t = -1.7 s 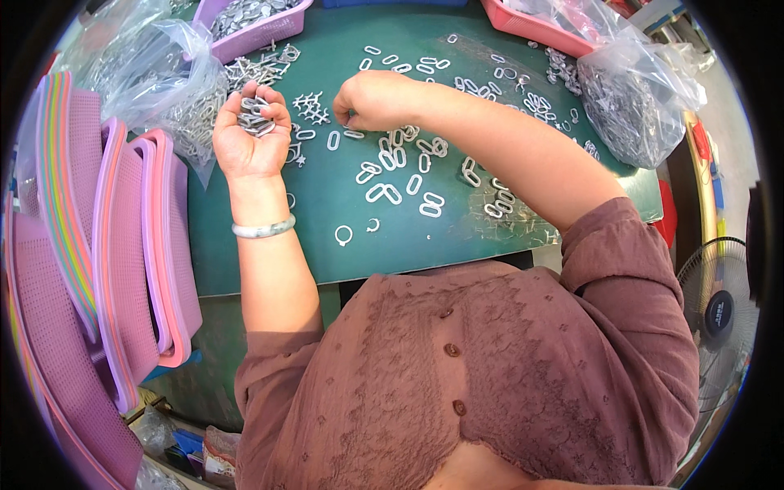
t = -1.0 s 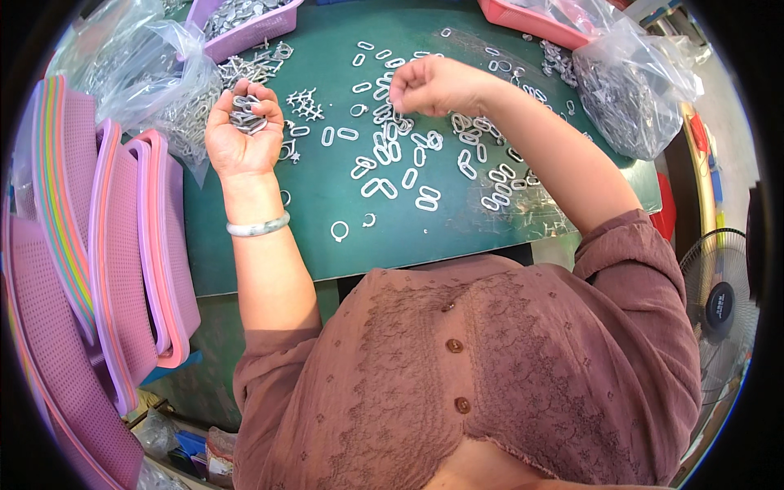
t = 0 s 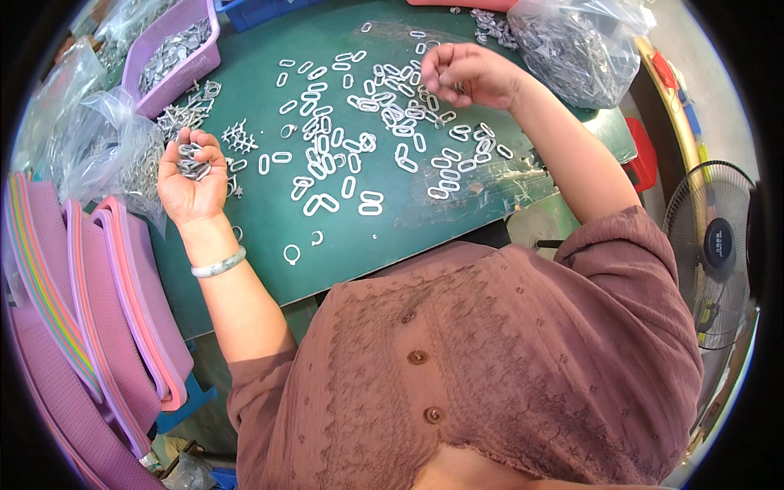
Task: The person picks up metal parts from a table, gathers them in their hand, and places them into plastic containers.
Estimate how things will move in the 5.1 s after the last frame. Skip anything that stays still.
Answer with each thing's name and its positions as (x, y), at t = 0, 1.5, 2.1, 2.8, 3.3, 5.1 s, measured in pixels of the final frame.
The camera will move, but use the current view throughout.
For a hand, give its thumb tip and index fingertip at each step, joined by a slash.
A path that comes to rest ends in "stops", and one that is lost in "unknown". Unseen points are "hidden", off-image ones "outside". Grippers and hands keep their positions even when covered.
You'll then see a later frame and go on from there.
right hand: (439, 81)/(434, 79) (344, 162)/(345, 153) (520, 74)/(510, 68) (437, 87)/(433, 87) (546, 100)/(537, 93) (450, 54)/(451, 50)

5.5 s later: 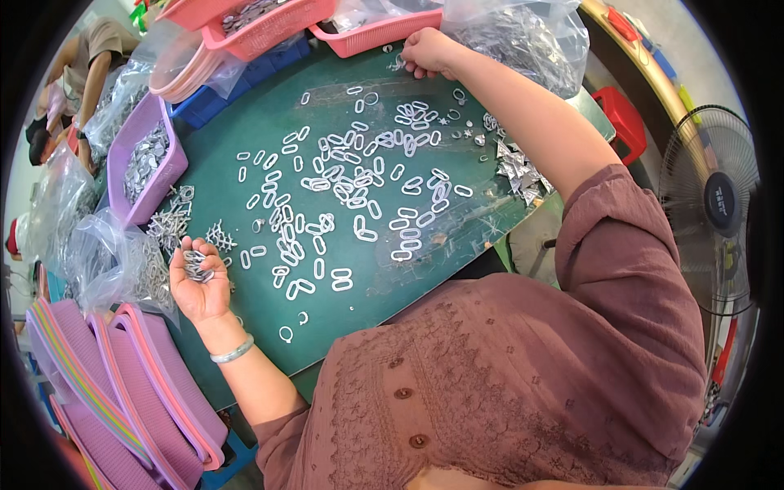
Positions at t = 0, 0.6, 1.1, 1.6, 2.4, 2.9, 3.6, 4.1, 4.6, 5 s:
handful of oval metal links: (197, 266) (197, 268) (196, 268) (197, 267) (199, 265) (206, 263) (230, 254) (240, 273) (242, 275) (149, 201)
left hand: (177, 251)/(185, 240) (176, 253)/(184, 240) (175, 253)/(185, 241) (176, 252)/(185, 240) (178, 250)/(186, 240) (184, 249)/(194, 231) (203, 237)/(224, 221) (216, 253)/(236, 239) (222, 252)/(240, 243) (132, 188)/(147, 178)
right hand: (402, 56)/(405, 64) (453, 97)/(448, 86) (452, 115)/(447, 107) (460, 118)/(458, 106) (444, 111)/(432, 99) (425, 111)/(407, 102) (387, 197)/(355, 166) (349, 179)/(332, 165) (335, 245)/(322, 238) (328, 249)/(326, 243)

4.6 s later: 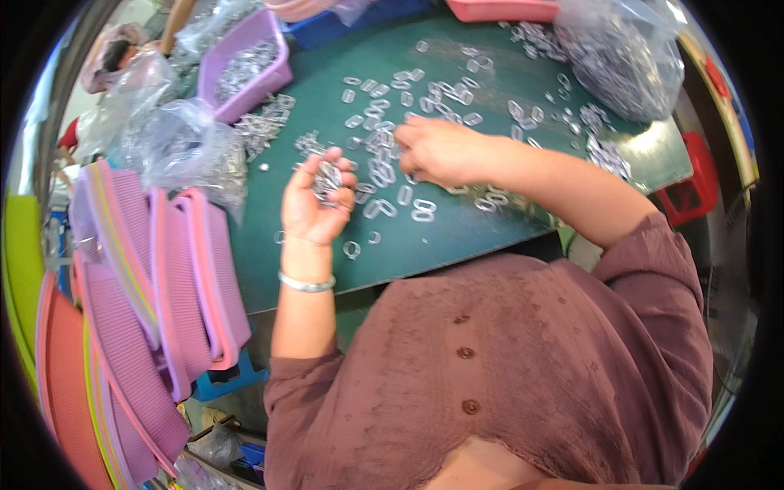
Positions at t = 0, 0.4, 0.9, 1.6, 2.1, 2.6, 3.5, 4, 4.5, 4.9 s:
handful of oval metal links: (327, 183) (248, 97) (214, 79) hidden hidden hidden hidden hidden hidden hidden
left hand: (314, 156)/(334, 152) (233, 82)/(253, 76) (203, 57)/(216, 56) (160, 98)/(165, 110) (267, 91)/(263, 81) (342, 88)/(352, 77) (337, 117)/(345, 110) (367, 122)/(380, 120) (352, 153)/(355, 140) (359, 135)/(355, 135)
right hand: (424, 180)/(415, 171) (418, 182)/(417, 177) (429, 132)/(429, 138) (450, 108)/(443, 119) (449, 84)/(438, 82) (418, 59)/(409, 56) (473, 70)/(464, 66) (411, 96)/(399, 96) (409, 134)/(399, 136) (378, 144)/(368, 124)

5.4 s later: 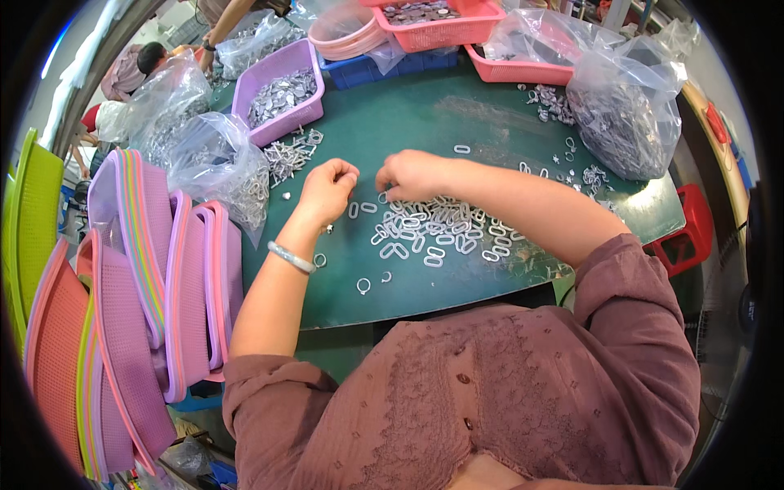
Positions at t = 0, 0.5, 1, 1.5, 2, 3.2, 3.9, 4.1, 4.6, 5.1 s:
handful of oval metal links: hidden hidden hidden (421, 226) (432, 225) (414, 226) (422, 205) (402, 215) stops
small silver ring: (383, 196) (385, 78) hidden hidden hidden hidden hidden hidden hidden hidden
left hand: (354, 179)/(356, 180) (356, 213)/(354, 208) (362, 218)/(358, 214) (356, 212)/(360, 201) (367, 213)/(366, 205) (390, 205)/(400, 204) (393, 183)/(423, 182) (378, 189)/(409, 182) (383, 187)/(409, 181) (385, 190)/(410, 183)
right hand: (393, 198)/(384, 192) (395, 77)/(399, 76) outside (413, 239)/(385, 223) (467, 240)/(418, 207) (452, 226)/(422, 207) (428, 214)/(407, 193) (415, 211)/(389, 197) (491, 251)/(463, 201) (478, 230)/(466, 221)

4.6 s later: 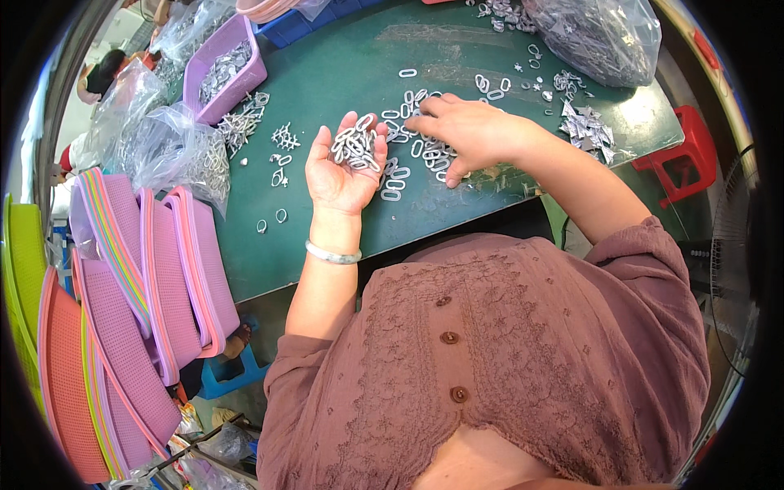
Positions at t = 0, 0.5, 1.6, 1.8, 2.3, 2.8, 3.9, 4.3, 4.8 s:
handful of oval metal links: (355, 145) (357, 150) (354, 150) (358, 145) (286, 126) hidden hidden hidden hidden
left hand: (327, 129)/(351, 117) (330, 132)/(354, 119) (335, 117)/(364, 106) (336, 112)/(369, 102) (256, 107)/(273, 102) (144, 150)/(150, 139) (359, 200)/(346, 152) (384, 151)/(381, 125) (405, 76)/(403, 71)
right hand: (458, 175)/(416, 126) (439, 154)/(424, 146) (375, 160)/(354, 147) (383, 156)/(360, 140) (434, 139)/(417, 119) (490, 136)/(480, 117) (478, 165)/(467, 142) (491, 102)/(479, 88) (491, 118)/(474, 104)

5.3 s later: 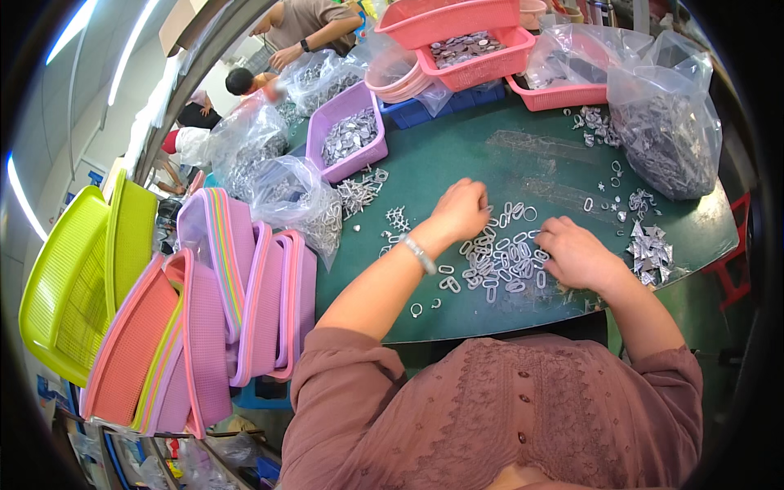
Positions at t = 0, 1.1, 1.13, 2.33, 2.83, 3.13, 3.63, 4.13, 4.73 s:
handful of oval metal links: (505, 260) (497, 265) (496, 266) (452, 255) (449, 259) (449, 260) (456, 265) (430, 269) (439, 269)
left hand: (483, 213)/(476, 209) (497, 282)/(492, 253) (497, 281)/(492, 253) (442, 239)/(456, 226) (426, 239)/(450, 233) (423, 241)/(450, 234) (434, 242)/(457, 234) (411, 249)/(427, 244) (421, 249)/(437, 243)
right hand: (549, 265)/(542, 244) (517, 274)/(505, 258) (516, 274)/(505, 258) (531, 219)/(503, 206) (500, 269)/(491, 236) (506, 247)/(491, 232) (463, 249)/(447, 234) (490, 256)/(471, 233) (490, 245)/(482, 241)

